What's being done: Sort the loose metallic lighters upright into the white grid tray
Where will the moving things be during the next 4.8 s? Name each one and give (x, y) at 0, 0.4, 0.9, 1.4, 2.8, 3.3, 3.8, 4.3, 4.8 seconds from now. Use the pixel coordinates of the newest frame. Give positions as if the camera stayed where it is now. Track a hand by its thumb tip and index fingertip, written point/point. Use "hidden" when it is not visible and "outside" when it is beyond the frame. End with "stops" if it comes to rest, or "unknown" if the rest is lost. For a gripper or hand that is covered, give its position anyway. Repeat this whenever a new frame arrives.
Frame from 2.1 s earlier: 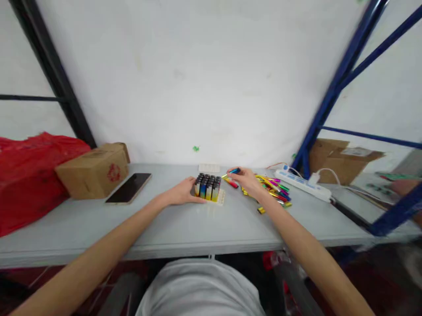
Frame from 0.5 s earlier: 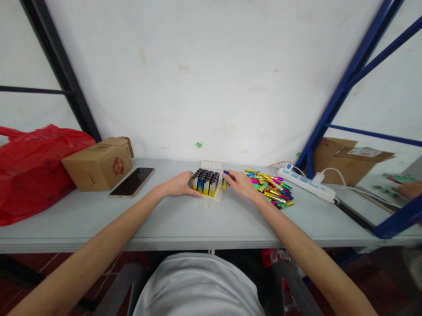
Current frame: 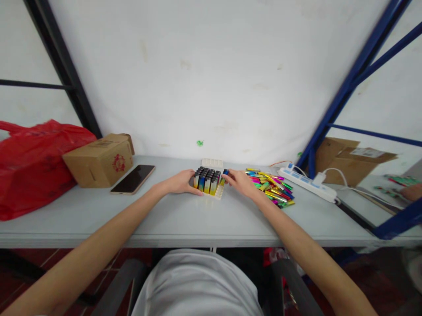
red and gold lighter: (233, 178) (233, 178) (233, 178) (233, 171) (230, 177) (222, 180) stops
right hand: (221, 176)/(226, 182) (220, 180)/(225, 185) (237, 176)/(237, 175) (232, 171)/(232, 167) (226, 170)/(229, 176) (220, 181)/(226, 185) (249, 168)/(248, 165) (239, 180)/(237, 178) (244, 182)/(241, 180)

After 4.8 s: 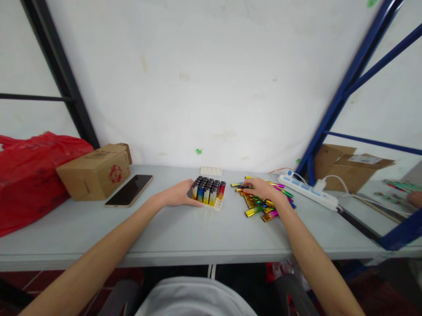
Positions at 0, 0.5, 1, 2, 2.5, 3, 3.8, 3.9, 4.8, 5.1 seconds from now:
blue and gold lighter: hidden (246, 178) (237, 180) (236, 183) (229, 190) (222, 192) stops
silver and gold lighter: hidden hidden hidden hidden hidden hidden (252, 178) (252, 178) (244, 176) (242, 172)
right hand: (244, 190)/(242, 189) (242, 180)/(246, 187) (235, 177)/(233, 180) (233, 172)/(236, 187) (226, 180)/(228, 185) (222, 190)/(225, 194) (254, 177)/(251, 171) (254, 180)/(250, 174) (238, 170)/(241, 180) (237, 169)/(237, 177)

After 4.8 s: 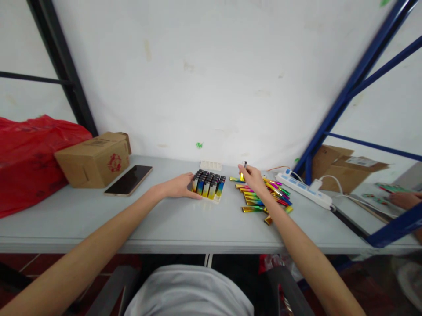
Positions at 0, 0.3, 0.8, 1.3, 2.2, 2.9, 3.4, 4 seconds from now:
silver and gold lighter: (243, 171) (242, 168) (238, 178) (234, 176) (220, 188) stops
red and gold lighter: hidden hidden hidden hidden hidden (244, 187) (243, 185) (244, 174)
right hand: (238, 166)/(240, 175) (237, 164)/(236, 172) (236, 166)/(240, 180) (233, 167)/(228, 175) (219, 188)/(225, 186) (243, 169)/(245, 177) (247, 188)/(245, 189) (244, 164)/(241, 168)

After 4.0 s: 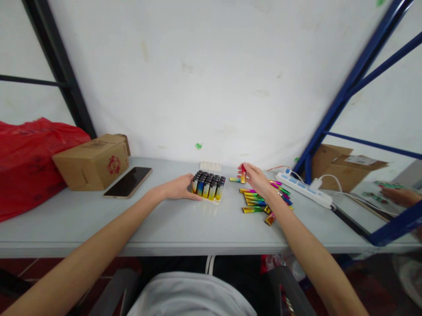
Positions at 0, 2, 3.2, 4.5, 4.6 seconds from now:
white grid tray filled with lighters: (208, 188) (208, 188) (207, 185) (227, 167) (227, 167)
red and gold lighter: (243, 174) (218, 194) (219, 191) (237, 170) (237, 170)
right hand: (243, 164)/(241, 168) (216, 192)/(223, 192) (228, 166)/(226, 166) (238, 182)/(237, 181) (238, 182)/(238, 180)

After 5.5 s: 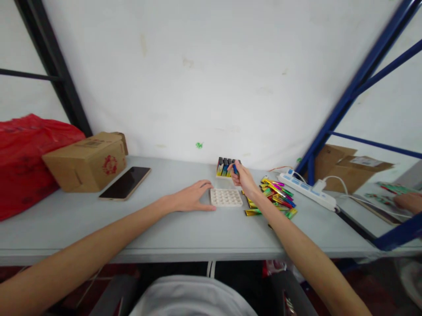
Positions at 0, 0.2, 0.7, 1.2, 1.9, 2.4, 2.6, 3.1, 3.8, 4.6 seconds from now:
blue and gold lighter: (235, 169) (233, 175) (227, 180) (217, 185) (213, 185) stops
purple and gold lighter: (276, 221) (276, 221) (276, 221) (276, 221) (276, 221) (276, 221) (275, 220) (273, 207) (232, 176) (230, 179)
right hand: (234, 161)/(231, 171) (231, 164)/(234, 179) (226, 167)/(220, 181) (214, 180)/(216, 181) (210, 186)/(213, 185) (285, 219)/(275, 212) (281, 223)/(272, 216) (271, 203)/(266, 201) (229, 165)/(228, 173) (231, 168)/(224, 181)

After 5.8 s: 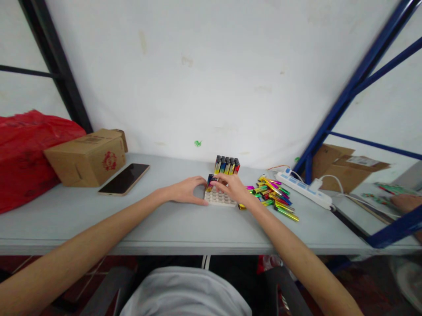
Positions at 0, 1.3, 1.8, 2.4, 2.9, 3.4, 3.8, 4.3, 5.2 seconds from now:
green and gold lighter: hidden (243, 188) (239, 170) (227, 176) (229, 180) (232, 178) (229, 178) (219, 188) (209, 186)
right hand: (211, 184)/(211, 184) (240, 192)/(237, 188) (237, 165)/(240, 167) (227, 175)/(225, 174) (228, 177)/(227, 175) (222, 174)/(232, 185) (220, 174)/(226, 182) (212, 180)/(220, 189) (242, 171)/(242, 174)

